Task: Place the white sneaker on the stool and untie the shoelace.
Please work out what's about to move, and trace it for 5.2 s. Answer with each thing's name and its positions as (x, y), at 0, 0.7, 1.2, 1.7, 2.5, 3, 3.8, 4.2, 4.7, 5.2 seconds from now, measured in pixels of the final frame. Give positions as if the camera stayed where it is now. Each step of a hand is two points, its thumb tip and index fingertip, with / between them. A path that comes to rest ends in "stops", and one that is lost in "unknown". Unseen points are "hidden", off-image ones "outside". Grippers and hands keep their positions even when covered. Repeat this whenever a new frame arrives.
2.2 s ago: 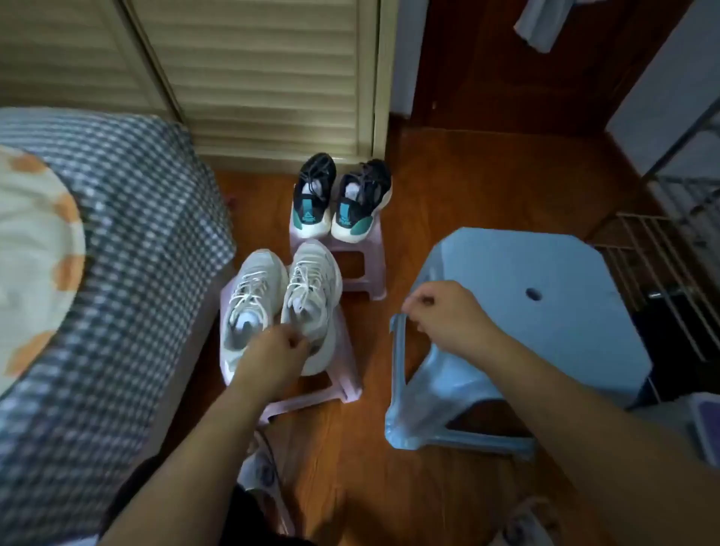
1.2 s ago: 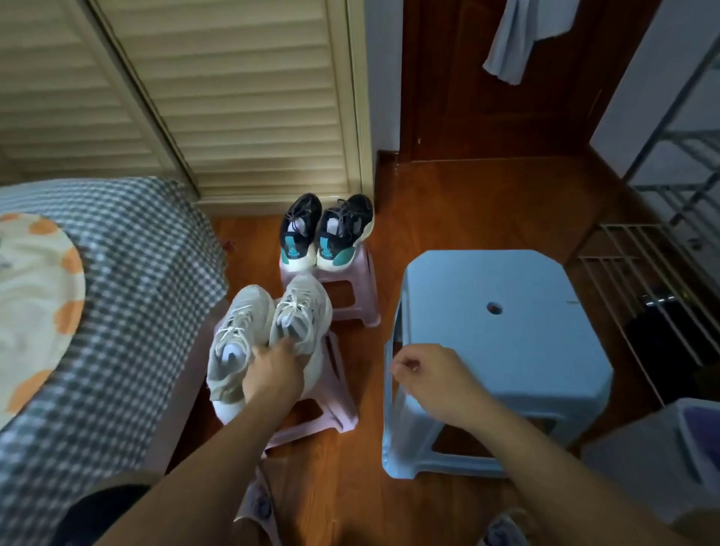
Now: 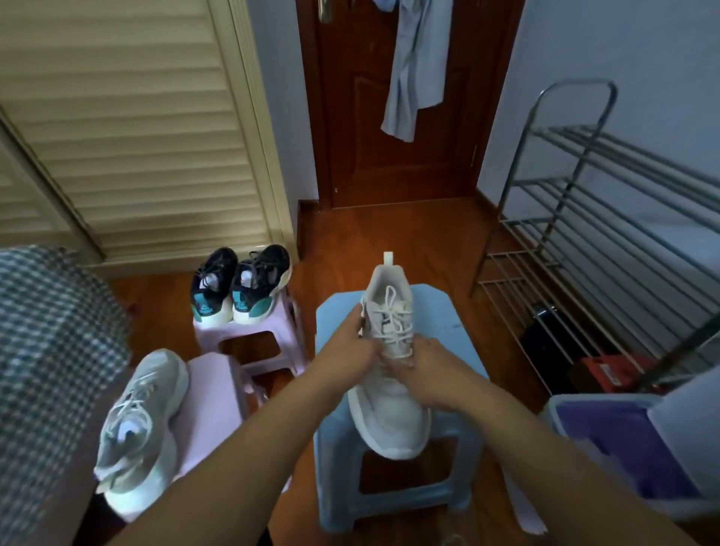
white sneaker: (389, 358) (384, 361) (381, 361) (382, 361) (381, 361) (378, 360) (381, 361) (371, 366) (369, 376) (373, 375)
white shoelace: (393, 324) (383, 332) (385, 328) (388, 333) (387, 323) (380, 329) (377, 343) (375, 339) (371, 353) (379, 347)
left hand: (373, 350)/(382, 309) (407, 380)/(370, 321) (386, 339)/(373, 292) (384, 336)/(380, 297) (372, 317)/(377, 316) (275, 280)/(289, 288) (375, 328)/(362, 311) (354, 329)/(354, 303) (359, 339)/(362, 314) (357, 343)/(360, 317)
right hand: (376, 351)/(391, 348) (374, 319)/(389, 308) (390, 309)/(388, 316) (459, 258)/(459, 251) (437, 265)/(433, 257) (423, 278)/(416, 282) (375, 307)/(373, 307) (407, 298)/(401, 303) (366, 313)/(357, 309) (421, 279)/(417, 261)

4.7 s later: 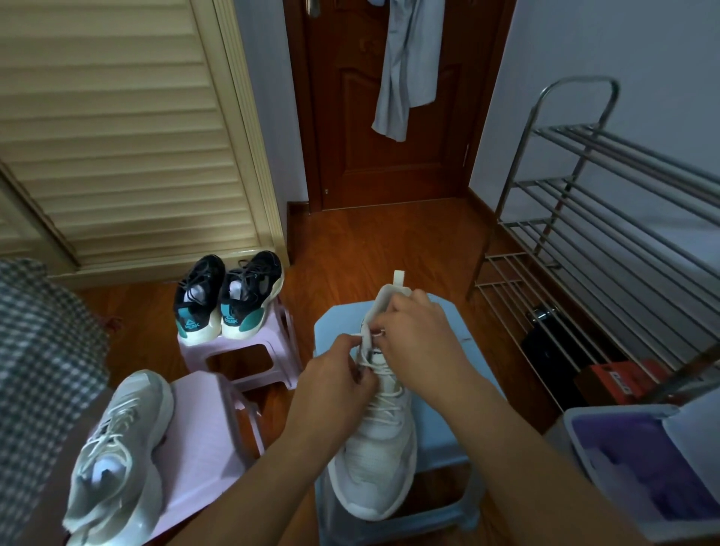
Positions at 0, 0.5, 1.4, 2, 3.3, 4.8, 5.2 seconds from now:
white sneaker: (379, 403) (384, 401) (382, 399) (382, 400) (357, 398) (366, 402) (362, 401)
white shoelace: (380, 377) (390, 371) (390, 371) (385, 371) (359, 370) (367, 377) (356, 373)
left hand: (367, 363)/(369, 334) (365, 367)/(368, 337) (377, 345)/(371, 347) (384, 333)/(379, 357) (272, 336)/(269, 346) (361, 352)/(342, 371) (339, 346)/(347, 350)
right hand: (374, 332)/(362, 327) (435, 294)/(428, 273) (405, 338)/(407, 333) (394, 334)/(389, 323) (378, 338)/(385, 327) (358, 333)/(363, 309) (361, 329)/(347, 322)

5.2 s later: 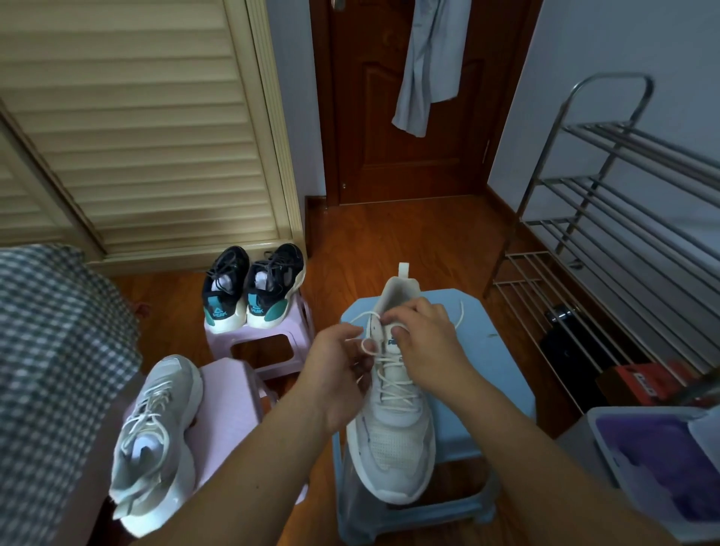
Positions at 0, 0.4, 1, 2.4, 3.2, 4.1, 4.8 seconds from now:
white sneaker: (393, 391) (390, 388) (385, 389) (413, 386) stops
white shoelace: (389, 362) (388, 358) (385, 368) (424, 367) (420, 367) (424, 376) (414, 372)
left hand: (374, 336)/(382, 341) (359, 336)/(361, 340) (322, 301)/(335, 317) (410, 335)/(405, 310) (409, 338)/(404, 314) (405, 331)/(406, 314) (387, 330)/(388, 330)
right hand: (393, 321)/(379, 314) (382, 315)/(387, 322) (384, 319)/(383, 316) (449, 378)/(456, 386) (430, 335)/(432, 332) (524, 334)/(533, 343) (421, 338)/(414, 338)

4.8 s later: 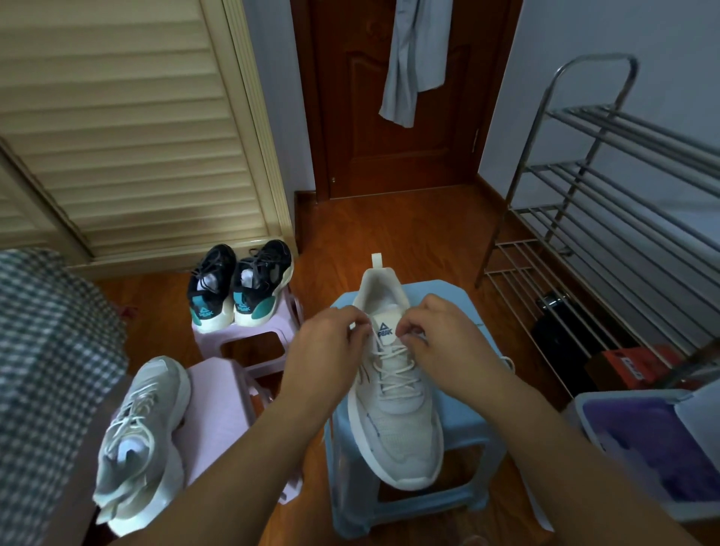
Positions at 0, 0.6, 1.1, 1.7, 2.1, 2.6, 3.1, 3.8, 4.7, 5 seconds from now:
white sneaker: (393, 378) (396, 376) (396, 377) (393, 374) (387, 367) (386, 370) (386, 369) (394, 367) (386, 346) (381, 339)
white shoelace: (395, 365) (398, 360) (398, 361) (391, 361) (388, 357) (387, 357) (388, 354) (387, 362) (407, 326) (405, 324)
left hand: (366, 324)/(368, 324) (372, 344)/(369, 331) (368, 328)/(368, 333) (365, 320)/(367, 335) (361, 320)/(364, 331) (362, 320)/(364, 329) (361, 322)/(363, 330) (359, 343)/(361, 332) (366, 363)/(363, 348) (353, 342)/(347, 336)
right hand: (401, 331)/(395, 331) (417, 325)/(416, 337) (416, 323)/(417, 331) (407, 330)/(413, 333) (390, 332)/(386, 324) (394, 331)/(390, 320) (405, 315)/(394, 302) (384, 360)/(386, 349) (395, 341)/(398, 345) (428, 316)/(425, 329)

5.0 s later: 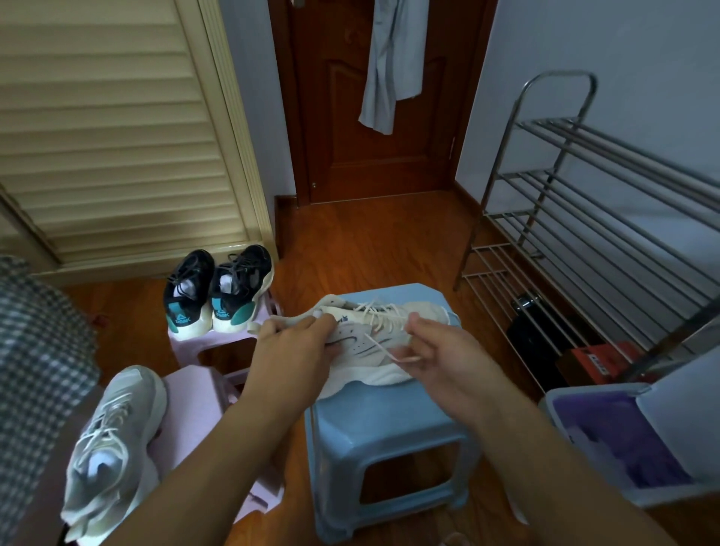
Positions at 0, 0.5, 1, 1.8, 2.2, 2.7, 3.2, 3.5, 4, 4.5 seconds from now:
white sneaker: (360, 342) (353, 336) (373, 365) (374, 362) (388, 372) (382, 375) (380, 376) (379, 380) (376, 386) (373, 382)
white shoelace: (382, 326) (387, 348) (410, 375) (400, 363) (405, 368) (398, 363) (398, 355) (404, 357) (395, 372) (390, 372)
left hand: (333, 346)/(326, 340) (302, 346)/(310, 340) (358, 375)/(357, 374) (354, 366)/(353, 364) (352, 374)/(356, 368) (338, 372)/(341, 366) (355, 373)/(337, 367) (343, 383)/(344, 348) (322, 417)/(357, 354) (325, 416)/(352, 354)
right hand: (405, 319)/(402, 331) (435, 412)/(427, 429) (390, 329)/(386, 313) (390, 320)/(399, 331) (394, 327)/(383, 321) (399, 331)/(394, 334) (398, 325)/(390, 326) (458, 333)/(451, 307) (418, 361)/(405, 363) (401, 351)/(414, 366)

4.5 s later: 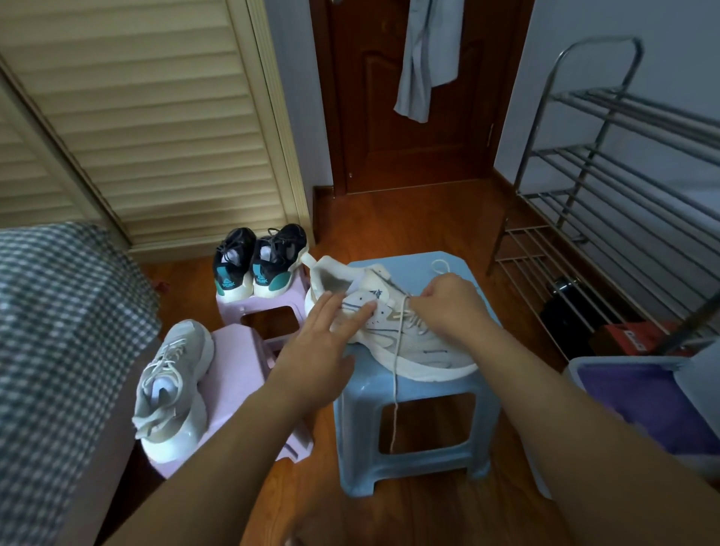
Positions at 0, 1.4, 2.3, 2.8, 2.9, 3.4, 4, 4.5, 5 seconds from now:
white shoelace: (406, 319) (417, 305) (432, 292) (413, 306) (408, 307) (393, 320) (441, 301) (467, 304) (472, 332)
left hand: (344, 349)/(369, 294) (346, 343)/(370, 293) (362, 320)/(359, 282) (359, 325)/(359, 307) (359, 325)/(360, 308) (360, 324)/(364, 311) (360, 310)/(364, 300) (367, 314)/(367, 302) (369, 314)/(370, 300)
right hand: (416, 298)/(428, 311) (456, 272)/(450, 274) (496, 242)/(487, 238) (408, 304)/(411, 303) (407, 307)/(407, 309) (392, 303)/(399, 318) (523, 260)/(516, 277) (577, 265)/(561, 264) (582, 376)/(583, 388)

